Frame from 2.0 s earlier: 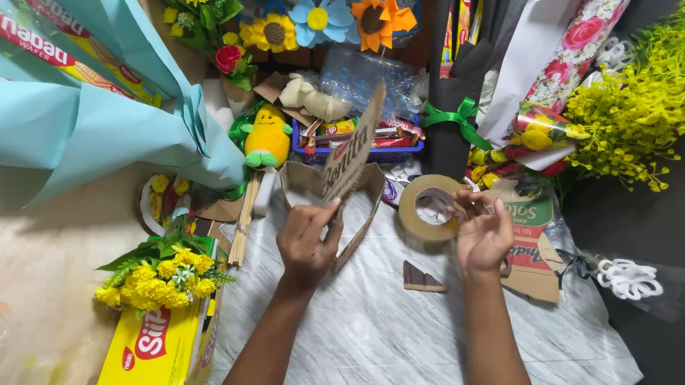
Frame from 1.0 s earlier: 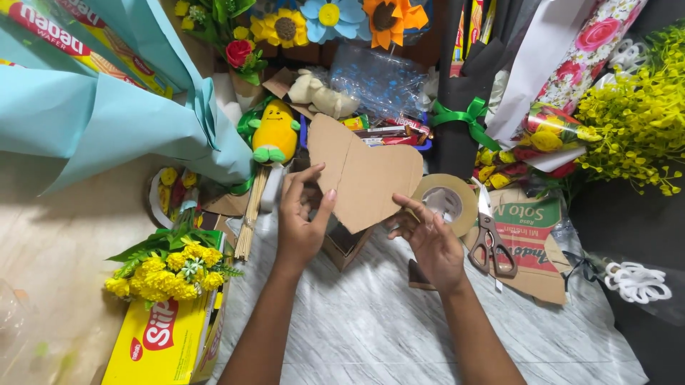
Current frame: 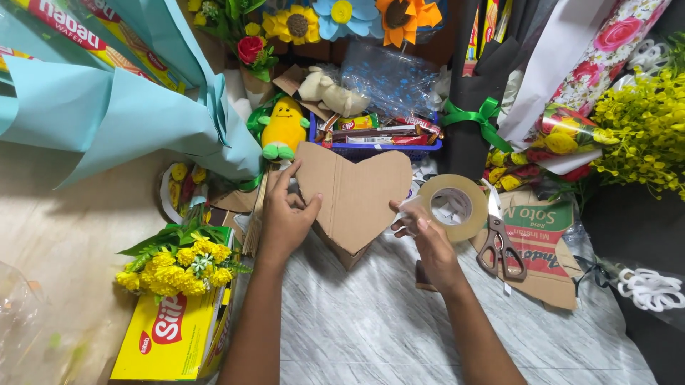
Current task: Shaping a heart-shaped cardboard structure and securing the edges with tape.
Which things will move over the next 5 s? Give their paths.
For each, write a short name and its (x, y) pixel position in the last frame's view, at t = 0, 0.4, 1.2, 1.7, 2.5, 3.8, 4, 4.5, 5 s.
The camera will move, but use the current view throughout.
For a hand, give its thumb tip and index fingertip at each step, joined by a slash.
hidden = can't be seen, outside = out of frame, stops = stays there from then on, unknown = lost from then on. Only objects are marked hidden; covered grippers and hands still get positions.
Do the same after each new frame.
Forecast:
strip of clear tape: (407, 211) (404, 210) (402, 209) (401, 209) (400, 210) (372, 227) (362, 212) (386, 234) (375, 229)
left hand: (316, 199)/(297, 161) (314, 200)/(296, 164) (318, 204)/(300, 173) (317, 205)/(299, 176) (358, 223)/(362, 206) (368, 213)/(367, 194) (355, 203)/(355, 189) (382, 228)/(381, 212) (368, 222)/(370, 206)
right hand: (423, 221)/(396, 205) (416, 220)/(391, 210) (415, 219)/(389, 212) (414, 218)/(388, 210) (412, 220)/(387, 213) (379, 240)/(389, 242) (377, 250)/(392, 242) (398, 231)/(391, 231) (383, 235)/(383, 238)

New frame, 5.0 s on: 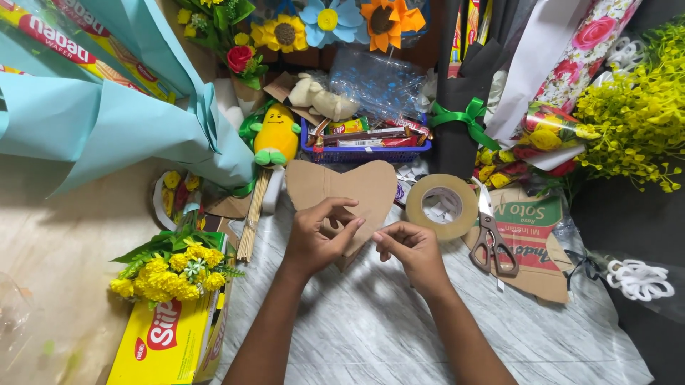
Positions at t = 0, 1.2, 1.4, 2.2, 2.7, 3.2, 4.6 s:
strip of clear tape: (366, 229) (363, 241) (363, 241) (358, 240) (360, 237) (360, 237) (365, 239)
left hand: (359, 222)/(359, 206) (358, 233)/(363, 231) (359, 235)/(362, 232) (352, 231)/(358, 227) (351, 230)/(353, 228) (351, 230)/(353, 226) (354, 228)/(360, 227)
right hand: (374, 235)/(374, 238) (366, 238)/(371, 251) (365, 238)/(370, 251) (365, 238)/(369, 250) (365, 239)/(370, 251) (365, 246)/(369, 249) (381, 248)/(379, 239)

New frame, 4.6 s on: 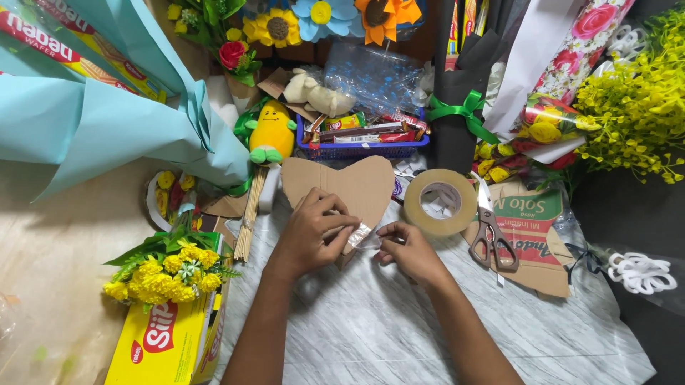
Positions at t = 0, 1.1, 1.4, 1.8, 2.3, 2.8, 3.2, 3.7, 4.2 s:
flat cardboard heart cutout: (338, 197) (339, 196) (336, 194) (336, 188) (351, 193) stops
heart-shaped cardboard wall frame: (345, 259) (370, 231) (366, 229) (365, 221) (383, 223) stops
strip of clear tape: (363, 237) (363, 237) (359, 235) (351, 227) (366, 234) stops
left hand: (352, 226)/(358, 225) (353, 254)/(365, 216) (349, 249)/(360, 212) (340, 244)/(352, 202) (369, 255)/(367, 209) (376, 253)/(368, 210) (376, 249)/(369, 209) (375, 256)/(370, 212) (360, 215)/(367, 220)
right hand: (380, 245)/(378, 236) (368, 237)/(385, 210) (370, 242)/(378, 223) (372, 224)/(361, 205) (366, 239)/(371, 217) (381, 236)/(370, 214) (375, 248)/(374, 224) (371, 245)/(363, 215) (372, 250)/(363, 216)

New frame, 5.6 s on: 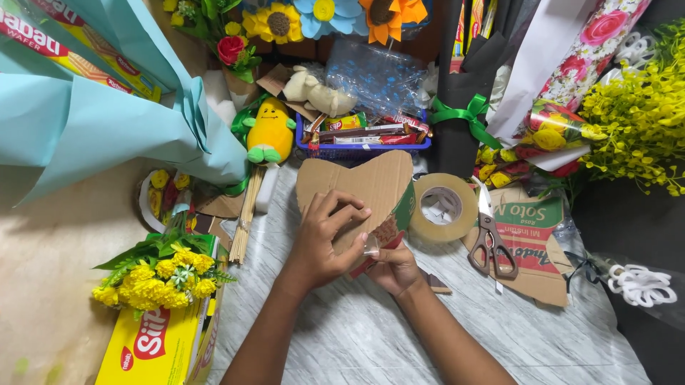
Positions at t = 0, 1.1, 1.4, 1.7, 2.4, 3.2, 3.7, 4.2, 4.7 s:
flat cardboard heart cutout: (354, 196) (354, 196) (354, 196) (354, 196) (355, 196) (355, 196) (357, 196) (370, 200) (373, 200)
heart-shaped cardboard wall frame: (386, 229) (387, 230) (386, 231) (386, 230) (385, 231) (385, 231) (387, 230) (390, 247) (393, 250)
left hand: (367, 235)/(368, 220) (370, 238)/(369, 221) (368, 244)/(368, 221) (369, 249)/(368, 221) (368, 252)/(367, 222) (354, 266)/(365, 225) (372, 247)/(370, 223) (385, 283)/(386, 231) (397, 280)/(393, 231)
right hand: (370, 255)/(372, 232) (367, 257)/(373, 236) (369, 256)/(370, 230) (367, 256)/(365, 221) (364, 252)/(363, 220) (369, 252)/(365, 221) (371, 251)/(368, 214) (426, 207)/(387, 197) (430, 207)/(392, 195)

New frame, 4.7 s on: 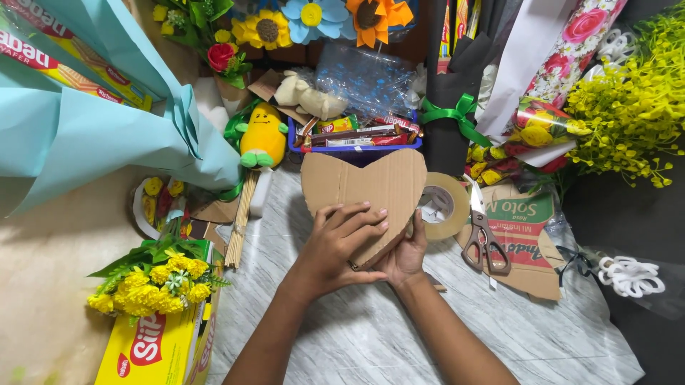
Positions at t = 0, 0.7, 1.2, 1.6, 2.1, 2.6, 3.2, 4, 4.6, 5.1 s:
flat cardboard heart cutout: (364, 200) (387, 194) (338, 178) (347, 177) (350, 169) (353, 171) (357, 173) (350, 168) (348, 166) (339, 162)
heart-shaped cardboard wall frame: (385, 249) (393, 253) (357, 241) (364, 241) (381, 226) (381, 229) (379, 232) (381, 223) (378, 217) (395, 204)
strip of clear tape: (370, 247) (391, 236) (359, 223) (370, 221) (374, 211) (374, 212) (375, 218) (371, 212) (365, 211) (356, 221)
left hand: (389, 278)/(384, 230) (377, 232)/(335, 190) (335, 209)/(295, 177) (345, 212)/(306, 179) (351, 207)/(341, 215) (354, 213)/(342, 202) (355, 219)/(337, 190) (365, 223)/(340, 202) (353, 220)/(346, 225) (344, 222)/(341, 226)
right hand: (420, 206)/(383, 195) (447, 202)/(413, 185) (342, 266)/(415, 190) (348, 254)/(400, 191) (390, 212)/(394, 195) (388, 215)/(391, 194) (390, 215)/(392, 196) (385, 211)/(392, 198) (371, 212)/(377, 200) (377, 220)/(390, 207)

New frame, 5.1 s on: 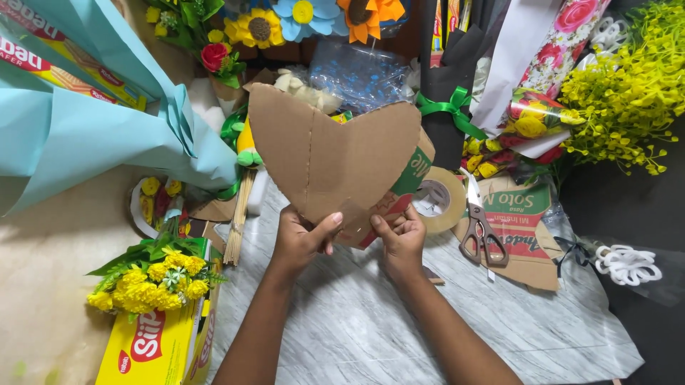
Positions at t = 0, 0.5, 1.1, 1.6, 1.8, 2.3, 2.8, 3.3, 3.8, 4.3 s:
flat cardboard heart cutout: (333, 157) (301, 146) (314, 146) (316, 143) (309, 141) (322, 145) (317, 142) (328, 146) (338, 150) (330, 148)
heart-shaped cardboard wall frame: (391, 198) (382, 193) (389, 201) (394, 196) (394, 197) (397, 196) (398, 194) (406, 190) (410, 186) (379, 199)
strip of clear tape: (352, 216) (342, 201) (332, 204) (337, 199) (334, 197) (351, 204) (348, 204) (349, 200) (363, 214) (359, 206)
left hand: (339, 217)/(336, 221) (322, 198)/(323, 203) (313, 189)/(315, 181) (315, 189)/(318, 179) (309, 187)/(313, 178) (316, 193)/(322, 188) (304, 194)/(324, 194) (311, 194)/(332, 189) (327, 195)/(340, 199) (321, 191)/(334, 200)
right hand: (373, 215)/(386, 202) (358, 221)/(361, 214) (384, 231)/(389, 209) (412, 236)/(414, 222) (416, 236)/(419, 226) (424, 225)/(421, 222) (439, 193)/(440, 185) (439, 190)/(440, 184) (430, 197)/(434, 190) (414, 197)/(399, 183)

